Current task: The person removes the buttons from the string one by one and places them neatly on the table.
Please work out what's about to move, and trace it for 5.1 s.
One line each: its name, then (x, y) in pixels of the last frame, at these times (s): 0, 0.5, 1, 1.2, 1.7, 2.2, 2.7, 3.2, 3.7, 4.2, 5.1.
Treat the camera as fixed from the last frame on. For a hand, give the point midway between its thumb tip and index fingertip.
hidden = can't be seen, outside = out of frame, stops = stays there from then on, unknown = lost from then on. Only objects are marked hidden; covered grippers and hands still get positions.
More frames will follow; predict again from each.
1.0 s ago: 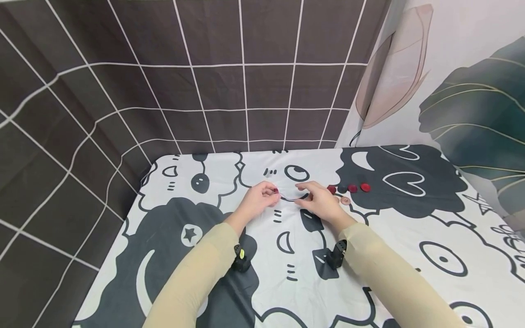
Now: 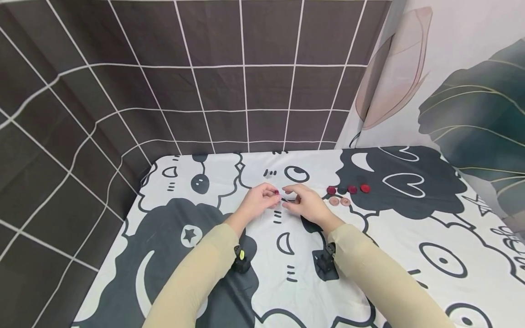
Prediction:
red button: (277, 192) (277, 193) (278, 193) (278, 193) (281, 194) (284, 195) (290, 196) (296, 196) (304, 195) (311, 194) (322, 193)
right hand: (286, 198) (283, 196) (282, 196) (282, 196) (283, 197) (288, 197) (292, 197) (298, 196) (306, 196) (314, 195) (326, 193)

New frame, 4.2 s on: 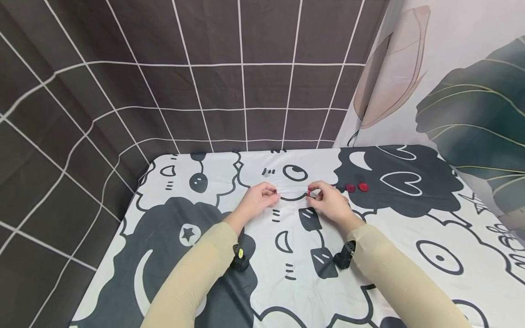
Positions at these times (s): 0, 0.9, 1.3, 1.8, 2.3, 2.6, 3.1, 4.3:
red button: (309, 193) (320, 191) (324, 191) (327, 191) (332, 190) (336, 190) (343, 191) (353, 193)
right hand: (312, 193) (324, 192) (327, 192) (331, 192) (336, 193) (341, 192) (348, 192) (358, 194)

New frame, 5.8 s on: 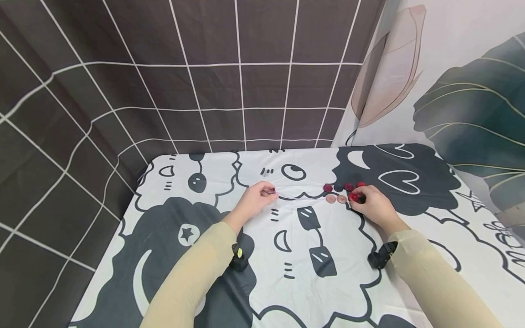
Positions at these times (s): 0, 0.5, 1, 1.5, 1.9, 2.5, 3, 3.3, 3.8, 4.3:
right hand: (358, 199) (357, 200) (359, 195) (351, 194) (343, 192) (332, 193) (325, 193) (319, 193) (314, 194) (309, 195)

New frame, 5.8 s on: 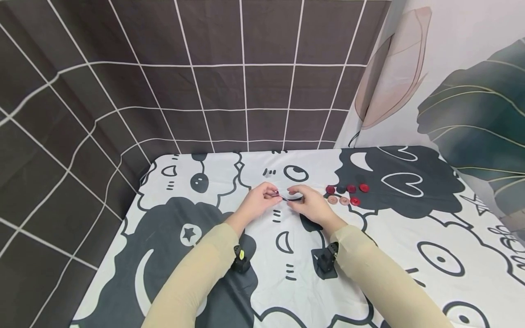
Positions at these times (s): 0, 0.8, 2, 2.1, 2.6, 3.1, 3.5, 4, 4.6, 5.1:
dark red button: (276, 194) (276, 193) (280, 193) (280, 194) (286, 195) (289, 195) (291, 195) (294, 195) (297, 195) (302, 194)
right hand: (291, 197) (283, 197) (281, 198) (282, 197) (288, 196) (291, 196) (292, 195) (295, 196) (299, 195) (304, 195)

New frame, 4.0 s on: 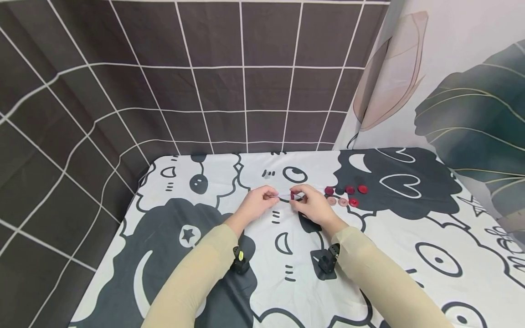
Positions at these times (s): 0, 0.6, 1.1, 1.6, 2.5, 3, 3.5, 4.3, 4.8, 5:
dark red button: (293, 196) (296, 196) (301, 195) (306, 196) (317, 194) (323, 194) (328, 195) (340, 195) (344, 196) (347, 196)
right hand: (294, 196) (298, 196) (303, 196) (309, 196) (320, 195) (327, 195) (332, 196) (345, 197) (349, 197) (352, 197)

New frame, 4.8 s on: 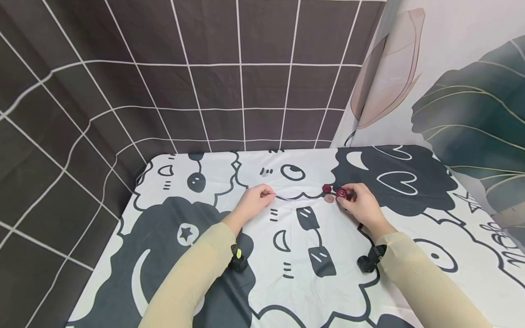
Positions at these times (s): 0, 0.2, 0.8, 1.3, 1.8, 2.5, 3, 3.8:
dark red button: (342, 193) (345, 193) (353, 194) (357, 195) (361, 196) stops
right hand: (347, 195) (350, 194) (359, 196) (363, 196) (366, 197) (370, 200) stops

